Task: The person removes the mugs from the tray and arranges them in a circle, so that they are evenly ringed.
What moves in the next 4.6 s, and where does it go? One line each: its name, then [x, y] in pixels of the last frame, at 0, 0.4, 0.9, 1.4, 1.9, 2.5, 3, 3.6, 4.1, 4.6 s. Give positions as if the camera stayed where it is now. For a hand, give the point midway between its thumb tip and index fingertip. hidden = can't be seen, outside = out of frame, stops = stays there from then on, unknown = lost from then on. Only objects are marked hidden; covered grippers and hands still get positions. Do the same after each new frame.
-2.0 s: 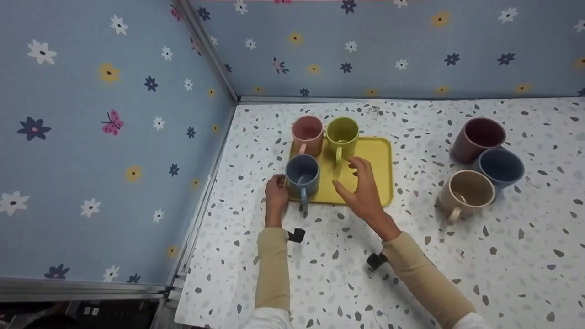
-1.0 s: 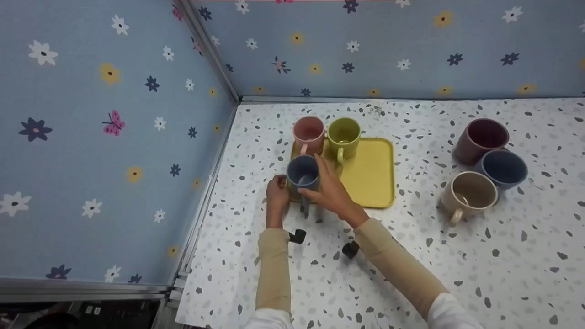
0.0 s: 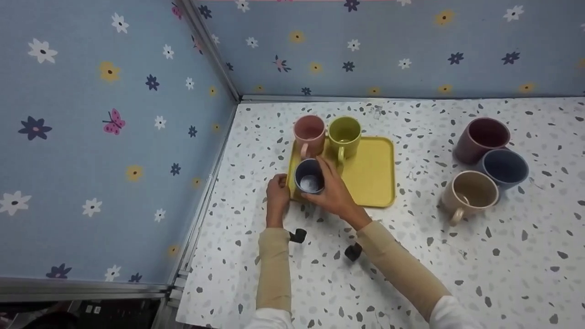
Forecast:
small blue mug: [310, 180] [328, 180] [365, 177] [398, 176] [413, 173] [417, 173] [420, 174] [425, 174] stops
right hand: [303, 170] [321, 170] [360, 168] [392, 164] [409, 161] [412, 162] [415, 164] [421, 165] stops

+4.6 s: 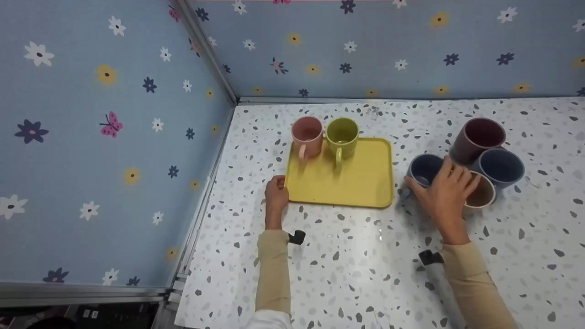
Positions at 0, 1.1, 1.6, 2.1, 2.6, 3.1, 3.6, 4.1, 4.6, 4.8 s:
green mug: [342, 137] [342, 137] [342, 137] [342, 137] [341, 138] [355, 146] [393, 137] [411, 142] stops
right hand: [420, 164] [398, 141] [355, 137] [336, 130] [335, 127] [349, 134] [387, 125] [405, 129] stops

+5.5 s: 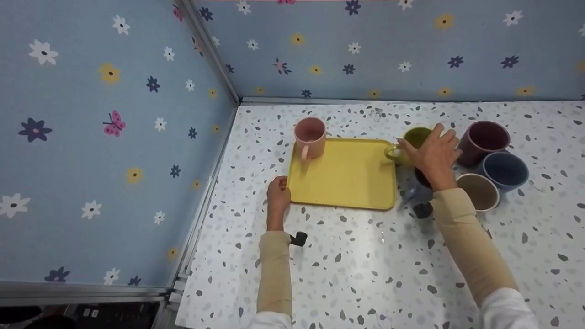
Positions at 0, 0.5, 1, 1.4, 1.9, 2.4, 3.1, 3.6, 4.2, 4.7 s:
pink mug: [310, 137] [310, 137] [310, 137] [310, 137] [310, 137] [308, 137] [319, 139] [364, 124] [423, 111] [433, 119]
right hand: [414, 128] [390, 124] [344, 127] [319, 131] [309, 128] [299, 123] [309, 129] [358, 108] [420, 95] [433, 102]

